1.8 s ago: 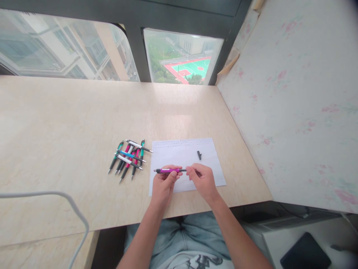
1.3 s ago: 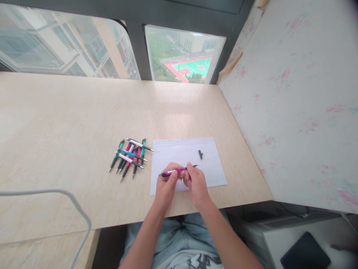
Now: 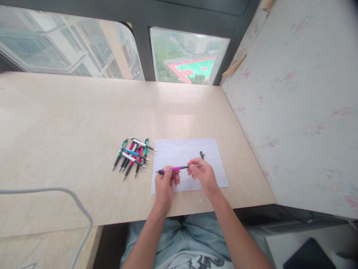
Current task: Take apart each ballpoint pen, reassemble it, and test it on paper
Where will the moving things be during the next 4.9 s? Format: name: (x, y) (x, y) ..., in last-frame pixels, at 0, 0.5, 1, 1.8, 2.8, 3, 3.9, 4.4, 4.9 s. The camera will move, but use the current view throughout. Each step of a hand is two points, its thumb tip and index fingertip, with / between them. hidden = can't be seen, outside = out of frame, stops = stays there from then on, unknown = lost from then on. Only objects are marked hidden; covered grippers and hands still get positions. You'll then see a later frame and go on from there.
black pen front tube: (187, 167) (191, 169) (191, 171) (191, 170) (192, 170) (196, 168) (199, 166) (193, 168) (197, 155)
left hand: (170, 167)/(178, 173) (175, 169)/(182, 174) (175, 168)/(182, 169) (178, 169)/(182, 169) (176, 167)/(179, 167) (175, 166)/(177, 165) stops
right hand: (190, 165)/(189, 167) (192, 172)/(191, 165) (195, 167)/(193, 171) (195, 163)/(198, 178) (196, 167)/(195, 170) (201, 167)/(201, 166) (196, 164)/(197, 165) (198, 172)/(198, 174) (201, 162)/(201, 163)

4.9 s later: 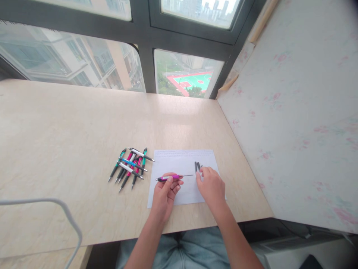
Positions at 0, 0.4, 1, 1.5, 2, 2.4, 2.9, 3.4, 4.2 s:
pink pen barrel: (170, 178) (174, 180) (174, 180) (177, 181) (174, 180) (173, 180) (171, 179) (166, 177) (168, 176)
thin ink refill: (188, 176) (194, 179) (194, 182) (194, 182) (192, 181) (192, 180) (190, 178) (184, 170) (186, 171)
left hand: (173, 178)/(174, 175) (178, 180)/(180, 178) (179, 179)/(180, 178) (181, 181)/(183, 180) (178, 180)/(180, 178) (177, 180)/(179, 178) (174, 178)/(175, 177) (168, 176)/(170, 173) (170, 176)/(172, 174)
right hand: (200, 174)/(200, 174) (207, 182)/(200, 177) (203, 186)/(197, 185) (204, 185)/(198, 186) (199, 184)/(196, 185) (200, 182)/(197, 184) (205, 181)/(201, 182) (199, 172)/(196, 172) (204, 174)/(201, 172)

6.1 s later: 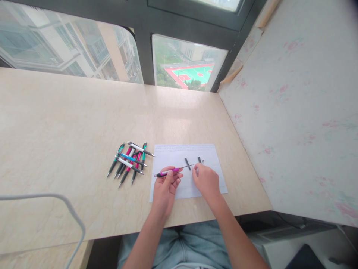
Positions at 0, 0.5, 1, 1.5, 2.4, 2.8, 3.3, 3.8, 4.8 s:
pink pen barrel: (169, 173) (169, 173) (168, 172) (174, 176) (169, 174) (169, 174) (177, 172) (175, 173) (181, 180)
black pen front tube: (187, 164) (191, 162) (197, 159) stops
thin ink refill: (187, 167) (186, 166) (187, 166) (190, 173) (192, 160) stops
left hand: (173, 171)/(173, 169) (172, 171)/(173, 168) (171, 172)/(172, 169) (178, 175)/(180, 173) (173, 173)/(174, 170) (173, 173)/(173, 172) (181, 172)/(179, 171) (178, 173)/(177, 172) (185, 179)/(178, 166)
right hand: (196, 170)/(195, 171) (194, 166)/(194, 168) (197, 165)/(197, 166) (197, 173)/(192, 172) (198, 168)/(197, 166) (194, 179)/(190, 178) (187, 171)/(183, 171) (187, 173)/(184, 172) (189, 187)/(185, 184)

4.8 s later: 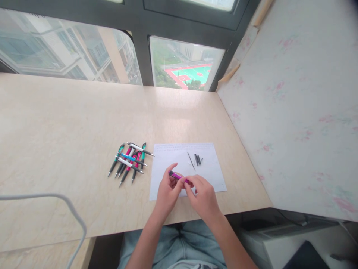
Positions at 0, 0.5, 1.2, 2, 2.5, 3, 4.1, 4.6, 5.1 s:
pink pen barrel: (180, 178) (187, 168) (186, 163) stops
left hand: (183, 177)/(177, 165) (178, 179)/(175, 168) (176, 185)/(178, 185) (194, 198)/(192, 208) (193, 198)/(191, 208) (192, 197)/(191, 206) (192, 197)/(191, 206) (192, 197)/(192, 206) (192, 194)/(191, 202)
right hand: (187, 184)/(183, 182) (191, 177)/(190, 178) (201, 179)/(200, 185) (198, 193)/(200, 204) (198, 196)/(199, 205) (198, 196)/(199, 205) (197, 195)/(198, 205) (197, 196)/(198, 205) (198, 192)/(197, 202)

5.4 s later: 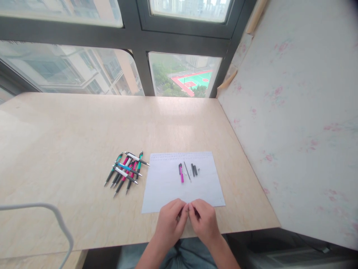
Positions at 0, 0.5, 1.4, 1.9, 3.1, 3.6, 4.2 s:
pink pen barrel: (181, 173) (181, 173) (181, 173) (181, 173) (177, 187) (176, 187) (166, 182)
left hand: (186, 208)/(185, 219) (189, 214)/(186, 225) (187, 211)/(184, 222) (185, 209)/(189, 209) (179, 192)/(182, 191) (179, 190)/(180, 188) (168, 183)/(172, 184)
right hand: (192, 206)/(191, 216) (195, 208)/(196, 222) (193, 209)/(194, 220) (194, 203)/(192, 209) (186, 196)/(185, 194) (185, 193)/(184, 192) (189, 175)/(188, 175)

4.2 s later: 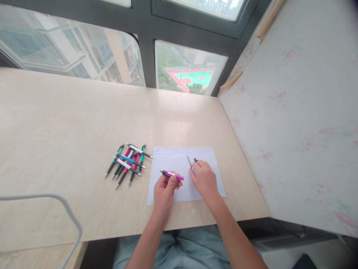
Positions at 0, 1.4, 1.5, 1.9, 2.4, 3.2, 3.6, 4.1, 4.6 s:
thin ink refill: (190, 164) (190, 164) (190, 164) (190, 164) (190, 164) (190, 164) (188, 168) (186, 172) (200, 184)
right hand: (193, 169)/(191, 169) (194, 182)/(190, 182) (193, 183)/(189, 183) (189, 181)/(186, 183) (190, 181)/(187, 183) (198, 179)/(197, 178) (195, 176)/(193, 178) (195, 177)/(191, 178) (213, 189)/(211, 188)

